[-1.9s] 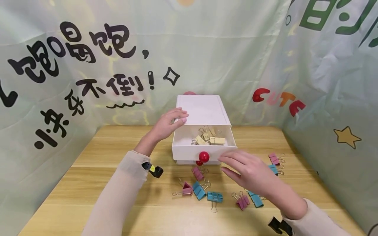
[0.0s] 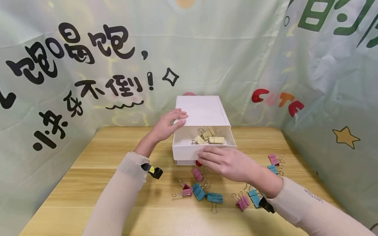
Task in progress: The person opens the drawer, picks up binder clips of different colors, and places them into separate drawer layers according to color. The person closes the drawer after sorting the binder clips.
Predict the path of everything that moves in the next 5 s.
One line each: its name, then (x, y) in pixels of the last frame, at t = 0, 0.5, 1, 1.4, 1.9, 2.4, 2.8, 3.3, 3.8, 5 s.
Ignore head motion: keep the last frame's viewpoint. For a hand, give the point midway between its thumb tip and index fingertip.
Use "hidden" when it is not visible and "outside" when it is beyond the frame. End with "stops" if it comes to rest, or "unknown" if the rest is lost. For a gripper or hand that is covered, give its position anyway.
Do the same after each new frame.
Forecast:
white top drawer with red knob: (204, 145) (203, 143) (202, 138) (202, 134) stops
white middle drawer with red knob: hidden hidden (199, 150) (199, 150) (199, 150) (199, 148) (200, 148) (200, 148) (201, 153) (201, 158)
right hand: (207, 162) (206, 160) (206, 148) (203, 141) (202, 142) (199, 158) (201, 155) (202, 154) (200, 163) (206, 178)

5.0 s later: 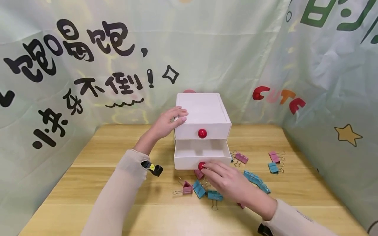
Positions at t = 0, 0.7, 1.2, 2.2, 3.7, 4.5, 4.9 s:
blue binder clip: (215, 196) (215, 196) (214, 196) (220, 192) (214, 148) (210, 148) (209, 154)
right hand: (207, 177) (211, 190) (215, 200) (223, 191) (218, 147) (214, 147) (212, 151)

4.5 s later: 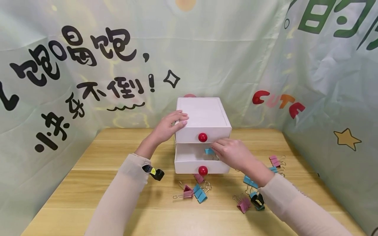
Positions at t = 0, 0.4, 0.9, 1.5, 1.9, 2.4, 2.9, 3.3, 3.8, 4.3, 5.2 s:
blue binder clip: (200, 194) (200, 194) (200, 194) (200, 194) (200, 194) (200, 194) (199, 193) (200, 194) (203, 197) (202, 192) (202, 174)
right hand: (214, 150) (212, 155) (214, 171) (214, 193) (210, 195) (209, 195) (210, 195) (208, 197) (211, 199) (210, 195) (213, 178)

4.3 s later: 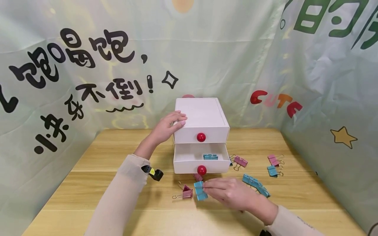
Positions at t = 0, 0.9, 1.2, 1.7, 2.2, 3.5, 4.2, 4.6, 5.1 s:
blue binder clip: (200, 191) (200, 173) (201, 164) (200, 155) (197, 157) stops
right hand: (209, 194) (211, 177) (211, 164) (208, 149) (199, 152) (234, 157) (254, 160) (259, 162) (256, 169)

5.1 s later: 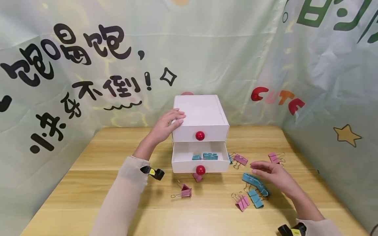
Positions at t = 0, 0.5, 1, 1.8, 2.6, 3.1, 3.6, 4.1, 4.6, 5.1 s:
blue binder clip: (250, 180) (250, 180) (249, 179) (249, 180) (247, 178) (246, 168) (241, 159) (229, 153) (220, 150) (214, 153)
right hand: (256, 168) (253, 176) (250, 179) (251, 179) (250, 172) (252, 161) (246, 152) (233, 145) (223, 144) (218, 143)

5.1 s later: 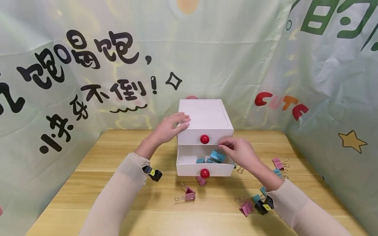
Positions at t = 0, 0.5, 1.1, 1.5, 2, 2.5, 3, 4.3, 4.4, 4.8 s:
blue binder clip: (235, 166) (235, 166) (235, 166) (235, 166) (235, 166) hidden hidden (241, 162) (243, 162) (247, 163)
right hand: (223, 147) (235, 149) (243, 154) (240, 159) (235, 162) (233, 164) (234, 168) (243, 163) (244, 164) (247, 166)

